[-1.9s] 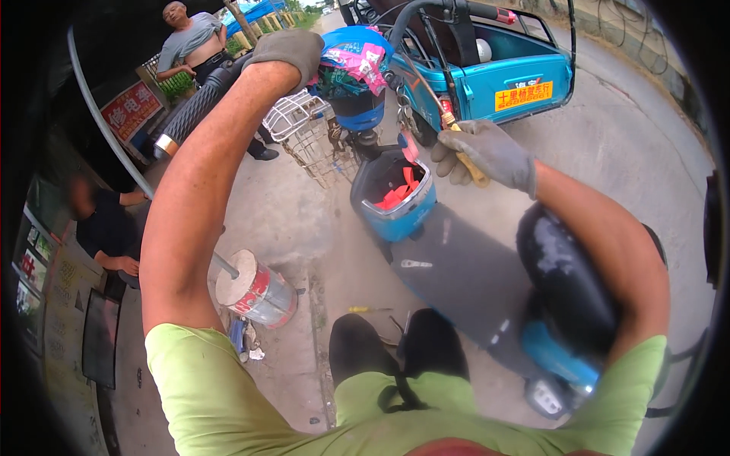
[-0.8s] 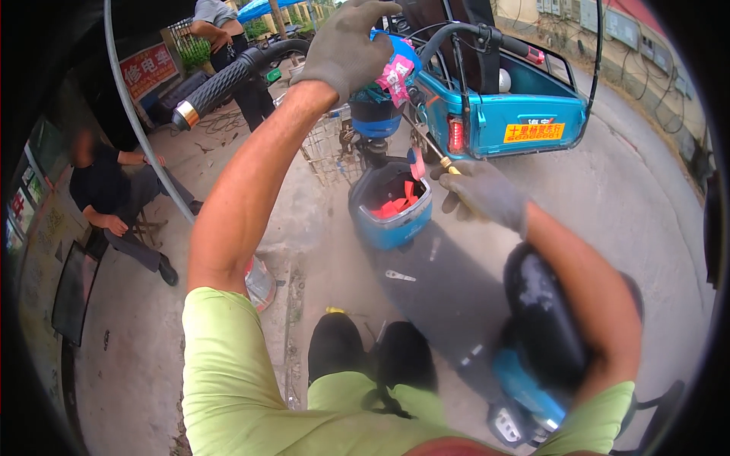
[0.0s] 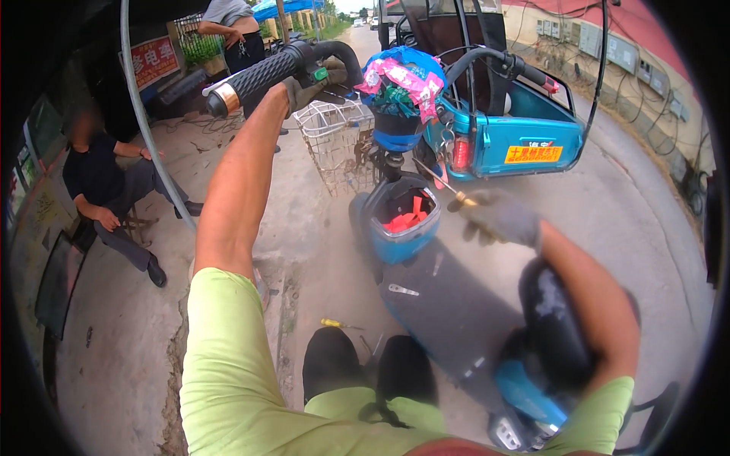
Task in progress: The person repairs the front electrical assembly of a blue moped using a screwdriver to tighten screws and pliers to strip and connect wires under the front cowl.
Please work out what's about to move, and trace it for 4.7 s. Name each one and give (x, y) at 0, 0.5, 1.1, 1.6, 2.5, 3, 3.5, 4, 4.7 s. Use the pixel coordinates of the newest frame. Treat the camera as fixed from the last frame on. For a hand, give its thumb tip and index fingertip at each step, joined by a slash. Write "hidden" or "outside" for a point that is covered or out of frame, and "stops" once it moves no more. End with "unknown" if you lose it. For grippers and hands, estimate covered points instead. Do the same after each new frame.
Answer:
long screwdriver with yellow handle: (460, 196) (461, 196) (458, 204) (457, 211) (453, 219) (454, 221) (455, 222) (454, 222) (463, 201)
left hand: (335, 73)/(344, 68) (353, 97)/(358, 99) (372, 99)/(358, 99) (372, 100)/(361, 100) (373, 103)/(361, 100) (372, 101)/(363, 100) (365, 129)/(358, 114) (266, 147)/(274, 137) (242, 65)/(240, 43)
right hand: (463, 210)/(454, 211) (465, 208)/(456, 210) (462, 215)/(456, 219) (462, 220)/(454, 225) (461, 227)/(455, 234) (462, 228)/(455, 235) (462, 229)/(458, 236) (463, 233)/(457, 234) (472, 220)/(461, 200)

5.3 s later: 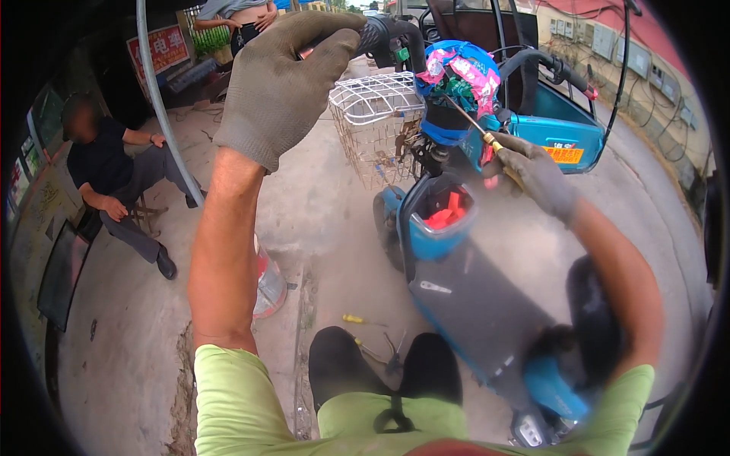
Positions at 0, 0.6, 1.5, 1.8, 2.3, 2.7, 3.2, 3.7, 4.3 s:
long screwdriver with yellow handle: (489, 139) (480, 126) (521, 157) (521, 124) (506, 124) (494, 124) (480, 129) (485, 157) (450, 178)
left hand: (346, 37)/(353, 19) (347, 42)/(355, 25) (324, 37)/(329, 31) (319, 47)/(325, 42) (310, 56)/(317, 52) (311, 58)/(317, 56) (317, 65)/(323, 64) (334, 63)/(340, 63) (388, 42)/(395, 46)
right hand: (501, 153)/(491, 139) (489, 137)/(477, 126) (527, 161)/(523, 156) (535, 127)/(536, 120) (484, 132)/(484, 127) (505, 123)/(509, 123) (492, 135)/(497, 136) (489, 160)/(493, 167) (451, 185)/(443, 187)

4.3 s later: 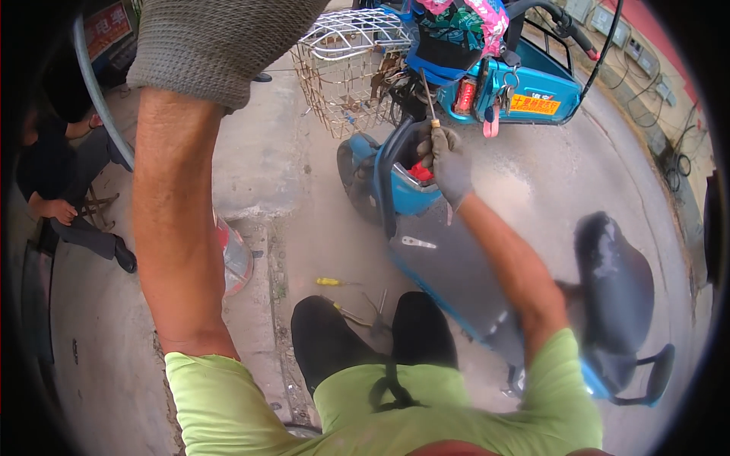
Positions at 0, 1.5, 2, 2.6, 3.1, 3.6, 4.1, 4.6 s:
long screwdriver with yellow handle: (436, 123) (411, 117) (388, 126) (398, 135) (415, 148) (418, 135) (407, 36) (418, 142)
left hand: outside outside outside (409, 173)/(395, 135) (410, 171)/(411, 149) (420, 147)/(417, 135) (421, 62)/(413, 46) (418, 152)/(419, 142)
right hand: (438, 131)/(427, 133) (401, 121)/(383, 122) (389, 137)/(380, 134) (392, 151)/(388, 158) (504, 135)/(504, 140) (487, 114)/(479, 124) (484, 118)/(473, 130) (478, 127)/(474, 142)

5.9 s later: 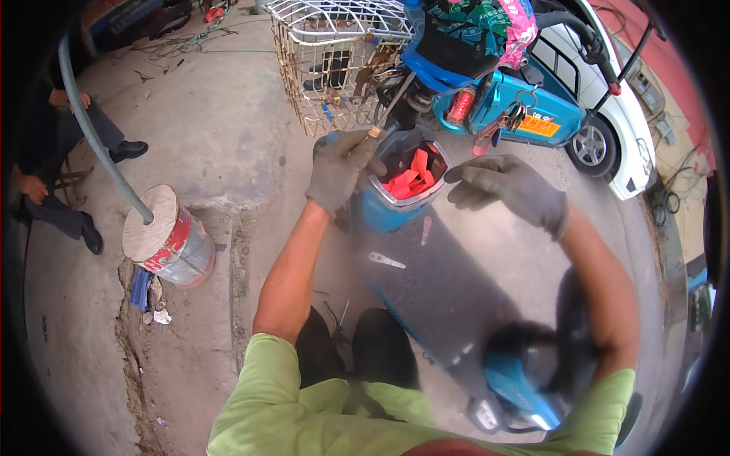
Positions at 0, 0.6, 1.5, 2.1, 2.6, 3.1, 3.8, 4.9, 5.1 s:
long screwdriver with yellow handle: (375, 132) (411, 137) (303, 66) (373, 111) (350, 142) (412, 47) (468, 32) (496, 101) (488, 97)
blue and pink plastic bag wrapping: (508, 17) (508, 17) (508, 17) (508, 17) (508, 17) (508, 17) (508, 17) outside outside
left hand: (371, 140)/(380, 137) (415, 141)/(427, 139) (304, 80)/(338, 66) (368, 117)/(377, 121) (349, 145)/(359, 147) (405, 67)/(408, 28) (467, 38)/(455, 18) outside outside/(406, 3)
right hand: (468, 171)/(455, 179) (471, 170)/(458, 177) (466, 172)/(454, 180) (466, 179)/(457, 187) (454, 182)/(446, 191) (453, 184)/(443, 192) (454, 189)/(439, 193) (471, 164)/(458, 155) (467, 161)/(456, 153)

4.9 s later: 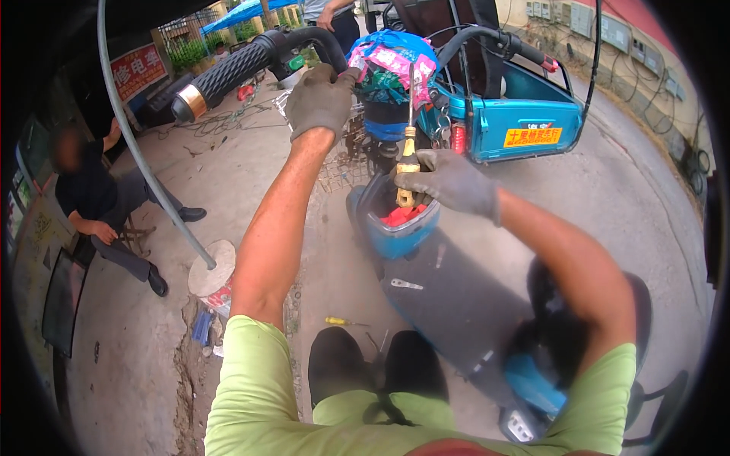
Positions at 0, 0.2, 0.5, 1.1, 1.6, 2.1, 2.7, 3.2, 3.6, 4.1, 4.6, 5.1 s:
long screwdriver with yellow handle: (411, 133) (407, 132) (415, 129) (416, 129) (415, 139) (424, 142) (418, 142) (411, 146) (409, 148) (409, 152) (404, 187) (527, 223)
blue and pink plastic bag wrapping: (394, 55) (391, 54) (392, 57) (394, 55) (394, 55) (403, 55) (396, 56) (394, 55) (393, 55) (398, 55) (397, 73) (393, 71)
left hand: (357, 70)/(337, 83) (356, 72)/(348, 87) (410, 79)/(406, 94) (350, 100)/(326, 82) (346, 89)/(345, 80) (322, 84)/(319, 76) (352, 91)/(337, 79) (348, 84)/(346, 82) (349, 83)/(352, 84) (327, 46)/(322, 41) (301, 49)/(313, 38) (334, 51)/(350, 38)
right hand: (397, 181)/(402, 179) (398, 180)/(403, 178) (406, 173)/(408, 172) (413, 166)/(407, 168) (415, 180)/(410, 181) (425, 179)/(421, 181) (419, 180)/(416, 181) (416, 186)/(414, 189) (416, 188)/(411, 191) (413, 195)/(412, 195) (433, 204)/(427, 198) (534, 236)/(530, 223)

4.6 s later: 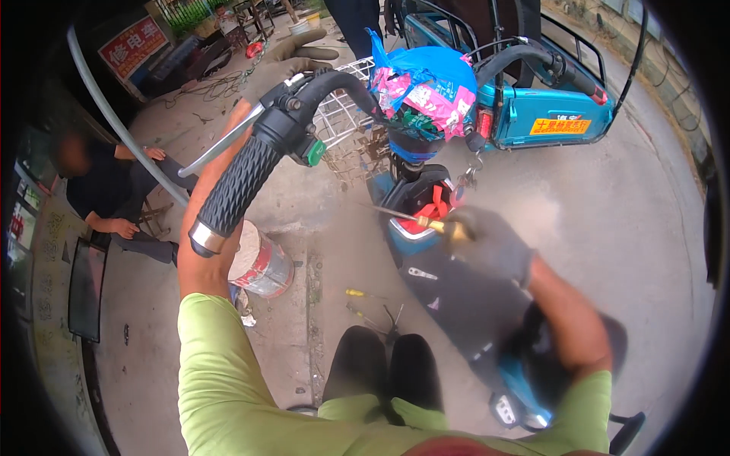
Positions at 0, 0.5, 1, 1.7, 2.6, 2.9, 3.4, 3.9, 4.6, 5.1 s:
long screwdriver with yellow handle: (425, 221) (536, 261) (540, 274) (535, 283) (540, 284) (537, 287) (537, 290) (543, 283) (337, 70) (277, 170)
blue and pink plastic bag wrapping: (423, 87) (420, 94) (426, 113) (432, 124) (423, 116) (429, 117) (419, 129) (421, 95) stops
left hand: (309, 61)/(321, 39) (353, 89)/(370, 60) (406, 88)/(402, 81) (441, 65)/(428, 60) (378, 75)/(376, 78) (475, 31)/(470, 42) (521, 113)/(506, 121) (351, 80)/(362, 62) (287, 77)/(303, 50) (271, 163)/(297, 173)
right hand: (451, 245)/(446, 231) (539, 276)/(539, 259) (545, 299)/(552, 272) (538, 308)/(546, 282) (545, 306)/(552, 280) (540, 307)/(550, 282) (541, 308)/(550, 286) (546, 302)/(554, 279) (312, 100)/(350, 61) (217, 179)/(213, 154)

